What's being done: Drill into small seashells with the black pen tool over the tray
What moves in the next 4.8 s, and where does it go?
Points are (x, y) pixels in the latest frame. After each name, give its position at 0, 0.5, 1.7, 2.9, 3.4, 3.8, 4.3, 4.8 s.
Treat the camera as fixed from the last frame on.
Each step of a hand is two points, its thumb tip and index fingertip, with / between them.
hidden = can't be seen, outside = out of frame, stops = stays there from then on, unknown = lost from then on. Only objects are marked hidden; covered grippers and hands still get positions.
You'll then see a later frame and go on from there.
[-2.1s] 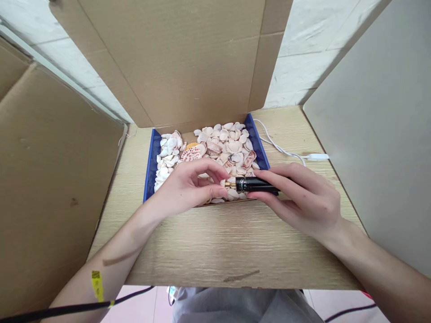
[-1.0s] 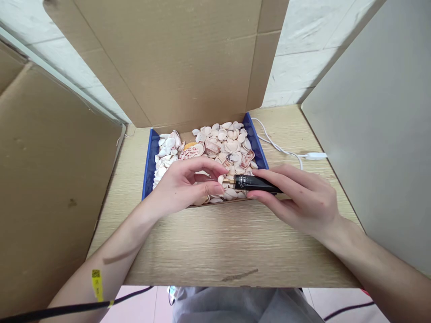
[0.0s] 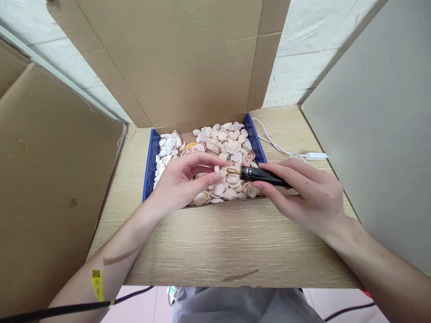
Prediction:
left hand: (225, 175)/(224, 166) (220, 165)/(220, 160) (221, 171)/(221, 166) (222, 175)/(224, 172) (221, 172)/(224, 164) (219, 169)/(221, 158) (221, 174)/(222, 164) (218, 172)/(219, 160)
right hand: (257, 180)/(259, 169) (259, 177)/(259, 167) (255, 182)/(255, 169) (260, 178)/(262, 170) (259, 179)/(262, 171) (259, 179)/(262, 170) (264, 174)/(268, 163) (258, 180)/(259, 170)

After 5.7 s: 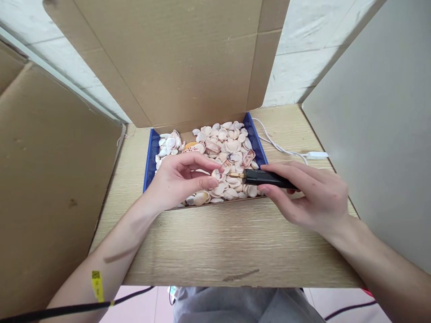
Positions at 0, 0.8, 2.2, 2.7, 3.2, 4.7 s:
black pen drill: (267, 179) (258, 185) (256, 184) (256, 182) (260, 179) (264, 175)
small white seashell: (216, 175) (224, 181) (226, 180) (225, 178) (219, 172) (214, 171)
left hand: (222, 184)/(220, 170) (227, 189)/(231, 174) (226, 181)/(230, 176) (226, 177)/(227, 175) (220, 170)/(222, 166) (219, 171)/(219, 167)
right hand: (259, 182)/(262, 172) (253, 188)/(256, 175) (253, 190)/(255, 176) (254, 189)/(252, 174) (257, 186)/(255, 171) (259, 179)/(262, 167)

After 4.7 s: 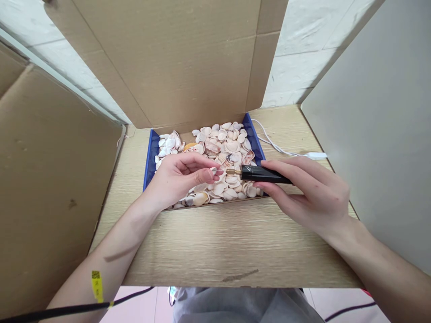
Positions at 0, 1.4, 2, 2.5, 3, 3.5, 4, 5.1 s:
black pen drill: (263, 175) (265, 176) (260, 182) (263, 189) (261, 186) (261, 177) (259, 183) (256, 186)
small white seashell: (213, 171) (218, 177) (219, 175) (221, 179) (216, 180) (212, 178) (214, 177) (221, 179)
left hand: (218, 172)/(218, 168) (222, 177)/(219, 175) (223, 175)/(219, 174) (223, 182)/(221, 179) (219, 186)/(217, 180) (219, 186)/(219, 177) (223, 186)/(221, 174) (230, 192)/(225, 175)
right hand: (258, 179)/(260, 168) (262, 178)/(259, 167) (254, 186)/(253, 173) (252, 193)/(252, 184) (251, 189)/(251, 178) (255, 179)/(256, 167) (250, 186)/(253, 175) (249, 191)/(250, 179)

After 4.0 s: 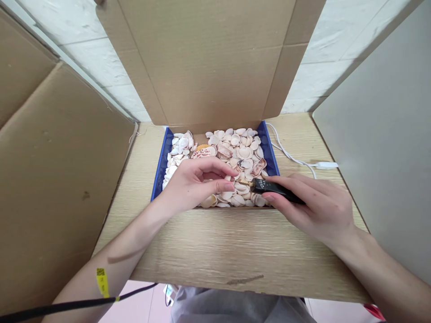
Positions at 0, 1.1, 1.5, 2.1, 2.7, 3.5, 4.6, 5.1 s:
black pen drill: (275, 189) (271, 192) (272, 191) (274, 189) (279, 182) (278, 183) (279, 175) (281, 180)
small white seashell: (230, 179) (236, 182) (238, 183) (235, 180) (227, 167) (227, 168) (231, 174) (232, 176)
left hand: (239, 189)/(237, 178) (246, 196)/(240, 179) (244, 196)/(244, 179) (244, 189)/(242, 176) (233, 162)/(233, 168) (233, 160)/(231, 174) (240, 183)/(236, 173) (239, 186)/(236, 172)
right hand: (265, 191)/(268, 181) (264, 197)/(266, 185) (263, 195)/(264, 183) (264, 193)/(263, 180) (270, 184)/(270, 177) (267, 185)/(269, 176) (269, 180)/(275, 168) (269, 183)/(274, 172)

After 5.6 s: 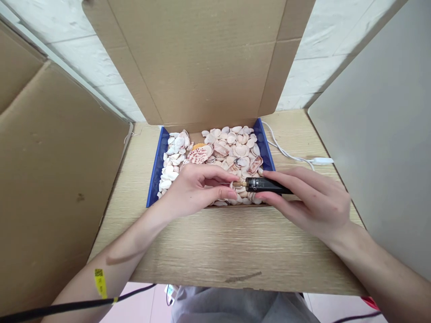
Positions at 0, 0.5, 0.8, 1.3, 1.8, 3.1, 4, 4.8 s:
black pen drill: (268, 186) (265, 185) (265, 185) (265, 184) (265, 184) (268, 179) (272, 175) (272, 176)
small white seashell: (232, 185) (230, 183) (231, 182) (231, 176) (232, 175) (225, 170) (222, 164) (225, 166)
left hand: (240, 195)/(240, 181) (241, 195)/(239, 181) (240, 194)/(242, 178) (235, 185)/(241, 167) (234, 185)/(240, 171) (229, 176)/(234, 166) (227, 170)/(228, 158) (230, 171)/(230, 159)
right hand: (260, 189)/(263, 176) (260, 191)/(257, 175) (259, 190)/(258, 176) (259, 190)/(258, 175) (259, 189)/(260, 175) (260, 184)/(262, 169) (264, 180)/(265, 167) (264, 181)/(263, 167)

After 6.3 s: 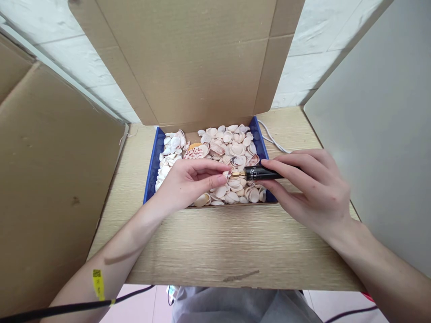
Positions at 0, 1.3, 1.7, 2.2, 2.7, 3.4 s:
small white seashell: (226, 174) (222, 167) (221, 167) (221, 167) (221, 168) (223, 171)
left hand: (231, 181)/(232, 169) (228, 170)/(225, 163) (225, 165)/(223, 163) (226, 163)/(225, 164) (225, 163)/(224, 171) (225, 170)/(223, 176)

